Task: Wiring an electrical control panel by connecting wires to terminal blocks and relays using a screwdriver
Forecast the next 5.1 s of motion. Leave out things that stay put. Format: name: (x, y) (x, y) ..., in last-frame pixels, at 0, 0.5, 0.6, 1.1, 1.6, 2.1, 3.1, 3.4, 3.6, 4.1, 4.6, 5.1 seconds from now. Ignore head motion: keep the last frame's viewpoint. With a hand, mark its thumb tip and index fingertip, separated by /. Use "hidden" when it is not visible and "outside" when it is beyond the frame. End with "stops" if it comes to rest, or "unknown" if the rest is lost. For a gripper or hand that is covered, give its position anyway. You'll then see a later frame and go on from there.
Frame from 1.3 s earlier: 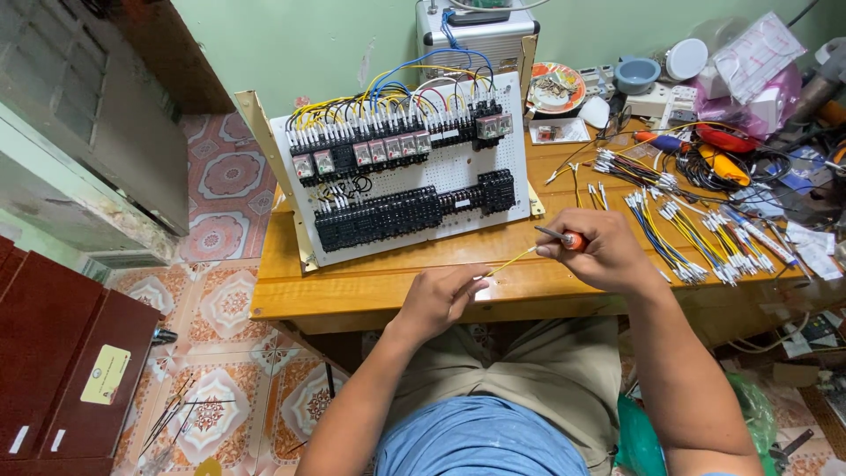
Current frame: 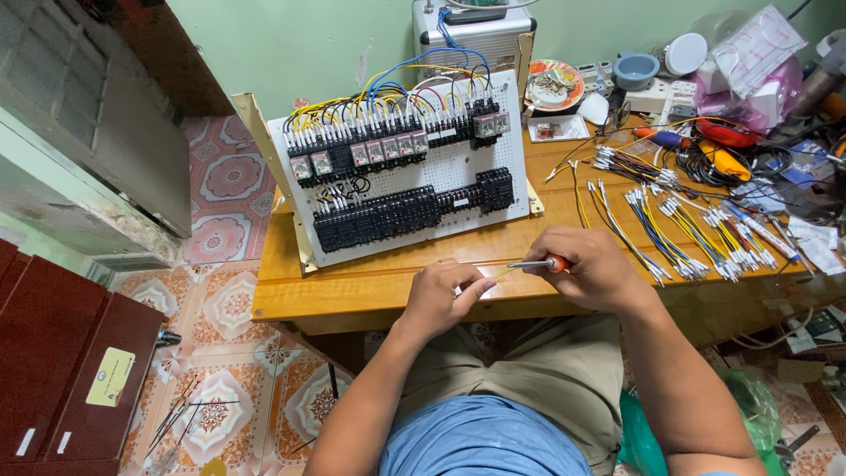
orange-handled screwdriver: (551, 263) (548, 275) (548, 276) (551, 278) (557, 275) (559, 272) (562, 248) (549, 240) (547, 240) (549, 242) (554, 243) (560, 244)
short yellow wire with white ends: (502, 272) (504, 287) (505, 287) (506, 292) (507, 290) (505, 285) (493, 256) (488, 253) (486, 255) (490, 261) stops
left hand: (492, 281)/(481, 288) (498, 294)/(509, 290) (499, 295)/(510, 292) (499, 302)/(511, 297) (497, 299)/(510, 299) (492, 296)/(503, 295) (470, 264)/(461, 266) (465, 262)/(455, 267) (462, 262)/(454, 267) stops
right hand: (531, 265)/(537, 269) (526, 275)/(533, 281) (526, 275)/(533, 281) (527, 281)/(534, 285) (528, 279)/(536, 281) (528, 277)/(538, 279) (536, 254)/(540, 251) (524, 253)/(525, 247) (518, 255)/(520, 249) (522, 260)/(523, 254) (525, 261)/(529, 257) (531, 260)/(534, 256)

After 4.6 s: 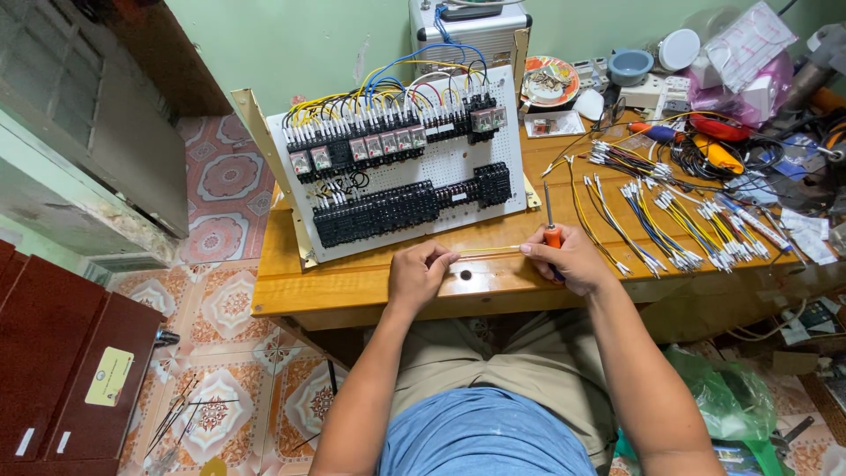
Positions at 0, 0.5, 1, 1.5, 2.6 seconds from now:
orange-handled screwdriver: (551, 234) (557, 235) (556, 235) (561, 236) (494, 257)
short yellow wire with white ends: (489, 250) (491, 251) (489, 250) (492, 249) (469, 259)
right hand: (523, 252)/(526, 248) (528, 251)/(531, 248) (526, 252)/(529, 248) (530, 252)/(533, 247) (484, 265)/(484, 258)

